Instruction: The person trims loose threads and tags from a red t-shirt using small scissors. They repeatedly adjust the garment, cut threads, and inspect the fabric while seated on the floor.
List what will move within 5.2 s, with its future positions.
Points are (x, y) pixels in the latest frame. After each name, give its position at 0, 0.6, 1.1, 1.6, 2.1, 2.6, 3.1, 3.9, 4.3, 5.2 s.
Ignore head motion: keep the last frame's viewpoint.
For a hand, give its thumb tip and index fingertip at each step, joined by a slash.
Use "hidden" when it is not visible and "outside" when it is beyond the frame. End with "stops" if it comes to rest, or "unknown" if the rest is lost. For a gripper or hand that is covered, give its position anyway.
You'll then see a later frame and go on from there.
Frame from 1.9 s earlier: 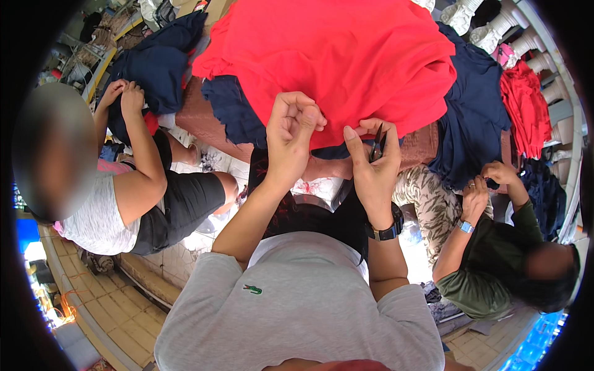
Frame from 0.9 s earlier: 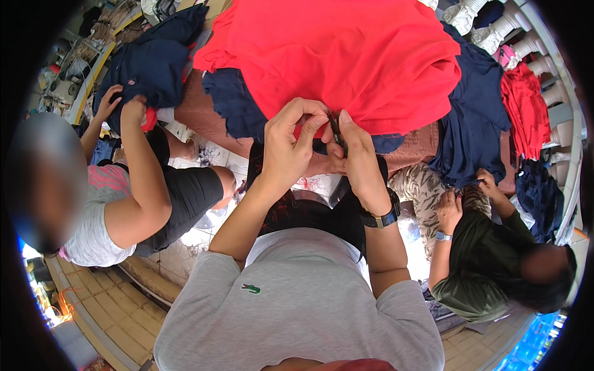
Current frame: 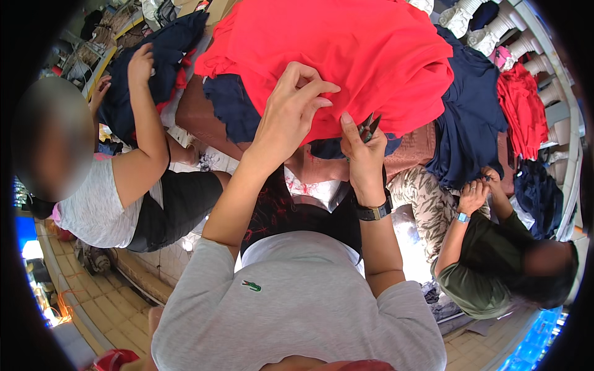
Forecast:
small thread scissors: (368, 131) (348, 156) (336, 140) (365, 137) (365, 138) (368, 142) (371, 143) (345, 159) (341, 145) (342, 146)
left hand: (315, 101)/(334, 89) (317, 121)/(319, 116) (317, 124)/(320, 122) (312, 112)/(312, 95) (328, 116)/(319, 105) (324, 114)/(323, 112) (327, 115)/(326, 113) (318, 118)/(328, 121) (317, 120)/(328, 122) (318, 121)/(314, 107)
right hand: (344, 116)/(352, 138) (364, 131)/(330, 149) (341, 115)/(329, 141) (347, 120)/(349, 133) (345, 124)/(354, 145) (347, 125)/(356, 147) (351, 125)/(360, 143) (355, 130)/(331, 149) (348, 121)/(336, 149) (351, 124)/(327, 148)

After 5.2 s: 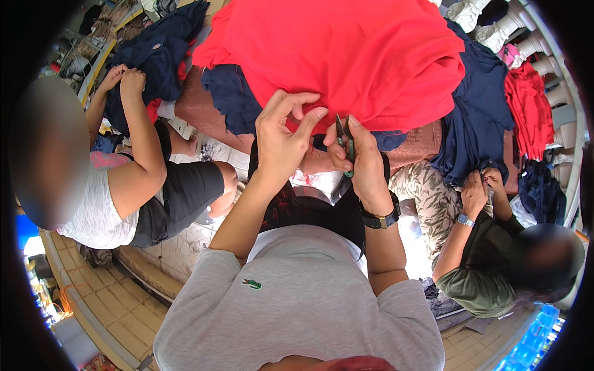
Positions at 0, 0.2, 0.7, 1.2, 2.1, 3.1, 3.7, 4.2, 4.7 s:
red t-shirt: (342, 63) (341, 64) (340, 63) (339, 66) (338, 55) (335, 46) (337, 52) (343, 60) (343, 65)
small thread scissors: (345, 141) (336, 138) (335, 132) (370, 156) (365, 164) (357, 104) (378, 123) (354, 154) (359, 164)
left hand: (321, 113)/(316, 99) (311, 111)/(309, 104) (315, 117)/(314, 111) (301, 180)/(307, 172) (347, 137)/(332, 106) (272, 75)/(280, 38) (295, 101)/(309, 73) (310, 128)/(308, 86) (317, 134)/(327, 120)
right hand: (355, 118)/(329, 142) (342, 113)/(322, 142) (339, 108)/(325, 137) (381, 126)/(366, 149) (331, 140)/(344, 149) (328, 84)/(333, 103) (348, 103)/(349, 111) (330, 129)/(337, 129) (330, 151)/(329, 153)

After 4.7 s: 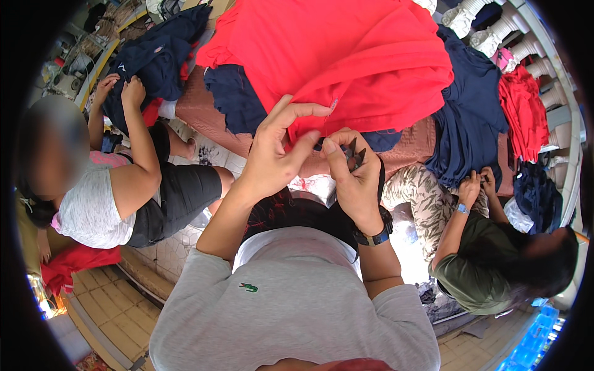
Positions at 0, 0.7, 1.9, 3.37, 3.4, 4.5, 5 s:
small thread scissors: (354, 158) (325, 150) (349, 152) (326, 145) (326, 145) (362, 143) (341, 163)
left hand: (314, 130)/(324, 116) (309, 113)/(311, 115) (305, 153)/(313, 141) (311, 117)/(308, 116) (311, 118)/(309, 117) (301, 144)/(300, 104) (310, 152)/(292, 86)
right hand: (326, 145)/(325, 148) (332, 121)/(306, 152) (349, 127)/(341, 148) (335, 118)/(313, 145) (333, 119)/(313, 146) (333, 137)/(340, 132) (307, 158)/(310, 148)

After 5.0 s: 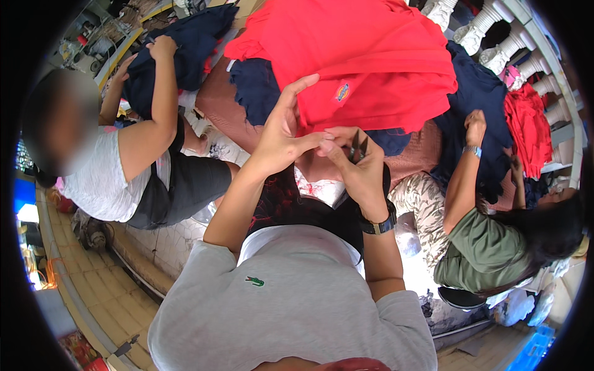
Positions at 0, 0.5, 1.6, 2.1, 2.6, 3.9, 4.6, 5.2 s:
red t-shirt: (353, 61) (350, 65) (375, 29) (368, 39) (369, 49) (369, 53) (373, 45) (371, 43)
small thread scissors: (356, 150) (365, 168) (473, 25) (400, 55) (386, 118) (443, 111) (399, 113) (424, 115)
left hand: (329, 138)/(318, 77) (317, 124)/(318, 68) outside outside (386, 57)/(387, 36) (385, 58)/(385, 55) (380, 65)/(381, 64) (382, 87)/(389, 83)
right hand: (325, 142)/(328, 135) (335, 161)/(341, 160) (455, 21)/(463, 18) (365, 42)/(374, 34) (358, 101)/(374, 87) (414, 83)/(419, 83) (414, 92)/(381, 101) (402, 96)/(407, 93)

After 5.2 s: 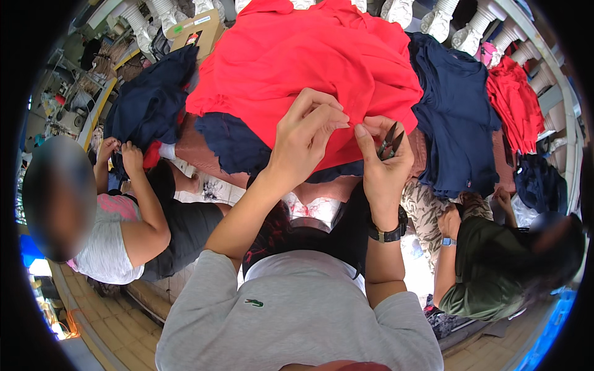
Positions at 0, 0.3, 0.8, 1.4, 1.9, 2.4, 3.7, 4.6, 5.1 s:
red t-shirt: (316, 79) (312, 84) (315, 80) (315, 80) (317, 83) (313, 80) (307, 84) (288, 92) (296, 88)
small thread scissors: (388, 146) (393, 152) (395, 154) (346, 141) (375, 160) (385, 139) (372, 127) (420, 118) (381, 168)
left hand: (337, 126)/(343, 120) (329, 152)/(318, 145) (336, 117)/(334, 118) (340, 126)/(339, 127) (305, 144)/(309, 146) (340, 139)/(331, 113) (241, 84)/(246, 68) (161, 113)/(152, 111) (327, 114)/(336, 110)
right hand: (361, 129)/(366, 124) (363, 136)/(368, 131) (392, 142)/(362, 134) (353, 125)/(335, 150) (385, 138)/(367, 165) (365, 126)/(363, 109) (325, 117)/(334, 96) (394, 97)/(402, 95) (367, 142)/(370, 125)

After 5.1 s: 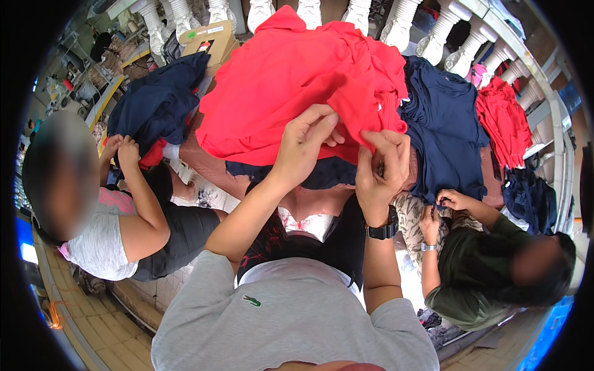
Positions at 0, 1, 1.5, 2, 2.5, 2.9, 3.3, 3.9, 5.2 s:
red t-shirt: (311, 95) (284, 79) (278, 116) (291, 113) (301, 109) (310, 111) (308, 119) (294, 38) (298, 83)
small thread scissors: (379, 167) (444, 17) (491, 122) hidden hidden hidden hidden hidden hidden
left hand: (335, 119)/(343, 117) (186, 80)/(178, 61) (178, 188)/(190, 155) (243, 176)/(237, 165) (288, 208)/(302, 187) (247, 199)/(254, 182) (214, 179)/(208, 160) (175, 54)/(174, 35) (187, 41)/(195, 37)
right hand: (367, 146)/(371, 130) (430, 10)/outside (494, 145)/(451, 105) (250, 46)/(253, 39) (278, 33)/(284, 29) (368, 34)/(365, 29) (366, 94)/(355, 83) unknown

